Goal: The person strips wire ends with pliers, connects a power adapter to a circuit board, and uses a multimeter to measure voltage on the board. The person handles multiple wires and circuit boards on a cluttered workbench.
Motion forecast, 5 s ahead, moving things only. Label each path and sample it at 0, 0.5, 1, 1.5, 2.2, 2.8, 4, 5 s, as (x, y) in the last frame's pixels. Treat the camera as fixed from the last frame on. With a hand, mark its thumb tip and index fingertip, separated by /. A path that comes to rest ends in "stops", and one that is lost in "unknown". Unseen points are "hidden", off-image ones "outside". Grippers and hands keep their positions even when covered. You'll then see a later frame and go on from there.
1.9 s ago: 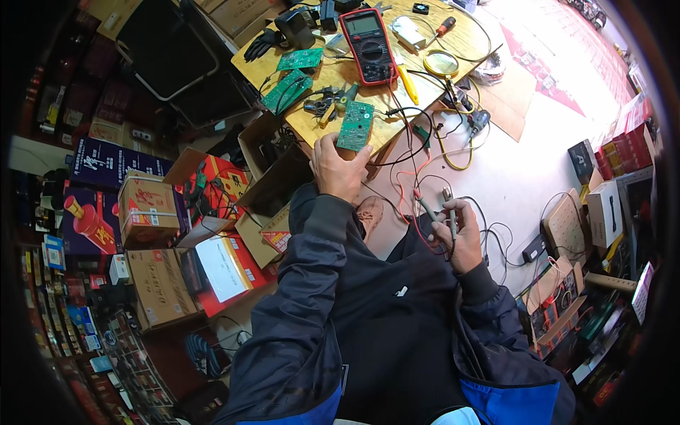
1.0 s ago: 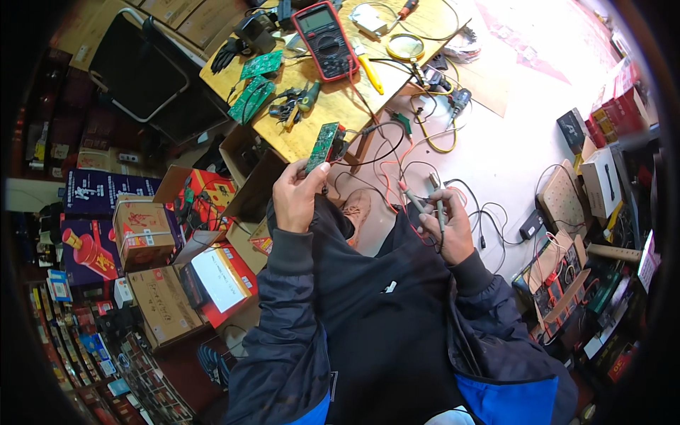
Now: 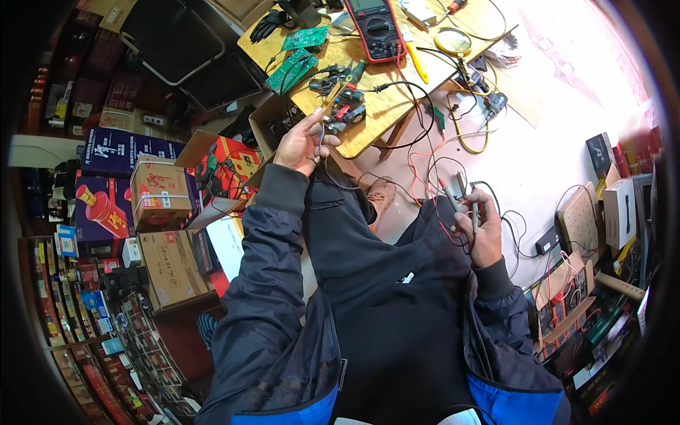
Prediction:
green circuit board with attached cables: (343, 108) (343, 111) (343, 111) (353, 108) (354, 109) (354, 116) (358, 119) (360, 117)
pair of multimeter test probes: (463, 208) (461, 207) (457, 208) (452, 209) (451, 209) (450, 209) (445, 210) (444, 213)
black cable with square power connector: (347, 187) (351, 183) (351, 182) (366, 183) (369, 177) (358, 171) stops
left hand: (314, 107)/(323, 118) (316, 124)/(324, 128) (325, 129)/(333, 129) (348, 104)/(353, 103) (356, 122)/(358, 125) (347, 137)/(349, 139) (355, 142)/(355, 143) (350, 144)/(353, 138)

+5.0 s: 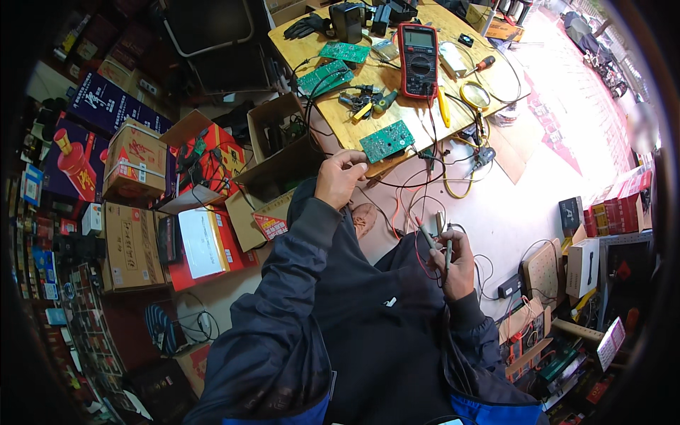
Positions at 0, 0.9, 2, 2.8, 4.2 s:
pair of multimeter test probes: (439, 244) (437, 244) (399, 231) (527, 174) (475, 92)
black cable with square power connector: (363, 193) (351, 186) (362, 185) stops
left hand: (364, 164)/(366, 159) (338, 162)/(342, 156) (400, 225)/(412, 219) (322, 192)/(325, 190) (312, 190)/(310, 190)
right hand: (433, 250)/(443, 237) (430, 251)/(440, 237) (417, 252)/(417, 212) (520, 183)/(516, 182) (508, 211)/(514, 202)

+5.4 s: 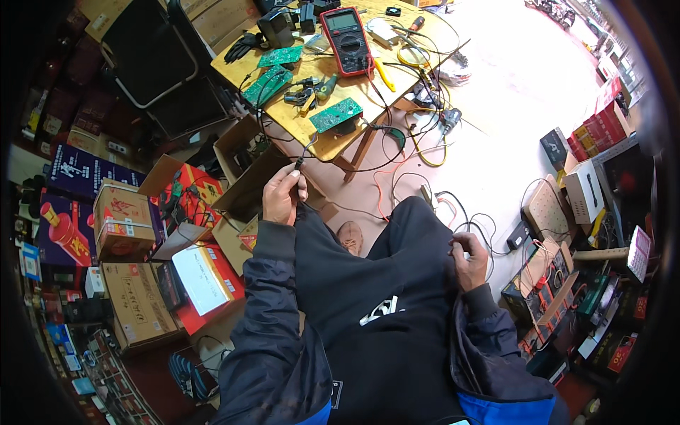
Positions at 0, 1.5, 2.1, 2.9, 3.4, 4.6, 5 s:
dark-handled wire stripping pliers: (376, 10) (376, 10) (376, 10) (376, 10) outside (423, 166) (354, 199)
black cable with square power connector: (296, 185) (298, 184) (312, 189) (317, 190) (315, 189) (303, 180) (312, 192)
right hand: (457, 245)/(455, 237) (429, 221)/(427, 216) (371, 11)/(367, 13) (377, 15)/(381, 12) outside (418, 199)/(410, 192) (364, 231)/(365, 201)

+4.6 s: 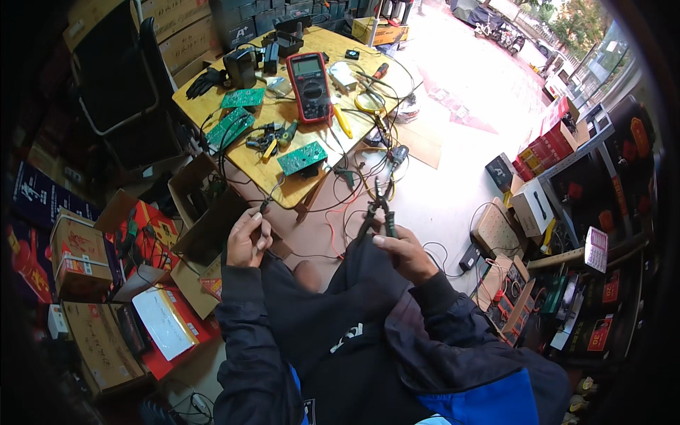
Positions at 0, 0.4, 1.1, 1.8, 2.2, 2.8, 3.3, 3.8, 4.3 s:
dark-handled wire stripping pliers: (379, 208) (316, 241) (296, 229) (317, 230) (323, 244) (376, 237) (388, 240) (324, 249) (288, 242)
black cable with square power connector: (261, 223) (267, 238) (267, 242) (267, 238) (271, 237) (261, 234) (253, 236) (258, 239) (253, 222)
left hand: (256, 214)/(265, 209) (260, 222)/(265, 219) (265, 222)/(268, 216) (266, 218)/(274, 210) (266, 221)/(273, 209) (257, 211)/(265, 197) (247, 207)/(254, 204) (255, 218)/(258, 211) (252, 229)/(267, 221)
right hand: (377, 239)/(368, 233) (327, 271)/(326, 244) (305, 255)/(296, 220) (322, 259)/(314, 230) (329, 274)/(318, 245) (370, 270)/(362, 247) (384, 276)/(373, 247) (326, 279)/(314, 253) (283, 284)/(272, 258)

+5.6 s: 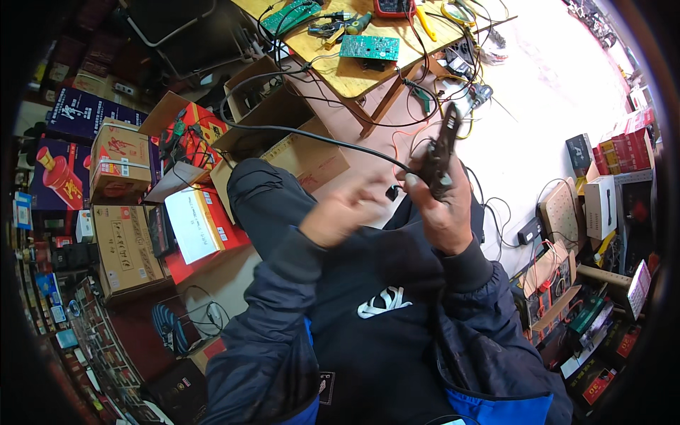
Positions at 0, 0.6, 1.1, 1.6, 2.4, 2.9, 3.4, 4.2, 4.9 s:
dark-handled wire stripping pliers: (442, 152) (478, 158) (442, 152) (445, 156) (458, 156) (438, 169) (427, 162) (438, 156) (440, 159)
black cable with square power connector: (313, 136) (322, 147) (354, 179) (358, 183) (396, 186) (389, 185) (397, 187) (397, 189) (383, 180)
left hand: (373, 196)/(380, 177) (298, 151)/(318, 147) (334, 179)/(346, 179) (338, 181)/(352, 184) (392, 192)/(397, 186) (381, 183)/(389, 191) (390, 184)/(400, 199) (388, 187)/(394, 195) (375, 179)/(381, 173)
right hand: (415, 180)/(416, 159) (446, 177)/(447, 157) (393, 184)/(403, 159) (392, 189)/(407, 162) (429, 163)/(427, 158) (424, 164)/(418, 165) (412, 159)/(408, 162) (418, 159)/(417, 159) (403, 191)/(411, 157)

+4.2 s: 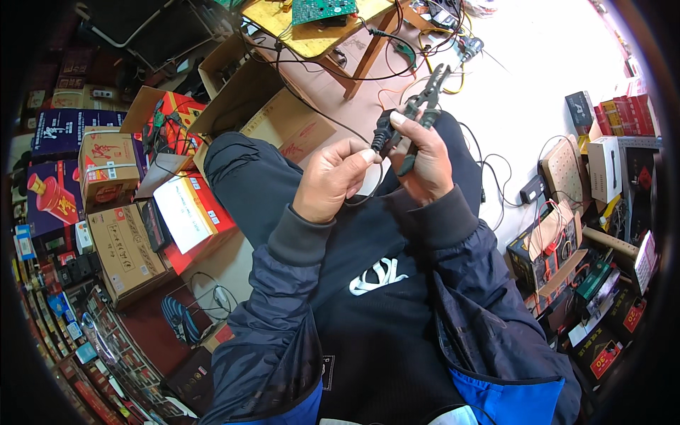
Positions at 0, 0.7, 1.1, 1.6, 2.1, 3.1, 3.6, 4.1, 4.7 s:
dark-handled wire stripping pliers: (422, 112) (421, 115) (424, 117) (437, 103) (446, 120) (443, 125) (413, 113) (413, 106) (357, 112)
black cable with square power connector: (377, 152) (359, 144) (359, 145) (360, 145) (371, 147) (384, 158) (317, 116) (309, 109) (272, 132)
left hand: (366, 151)/(375, 159) (352, 143)/(359, 136) (353, 147)/(364, 141) (356, 148)/(361, 147) (365, 157)/(367, 147) (374, 165)/(377, 159) (289, 60)/(277, 43) (282, 69)/(288, 65) (269, 71)/(282, 59)
right hand: (398, 116)/(398, 116) (382, 154)/(387, 115) (379, 154)/(387, 116) (392, 139)/(407, 109) (416, 133)/(417, 107) (423, 135)/(419, 113) (384, 141)/(389, 115) (389, 128)/(396, 108) (344, 141)/(351, 121)

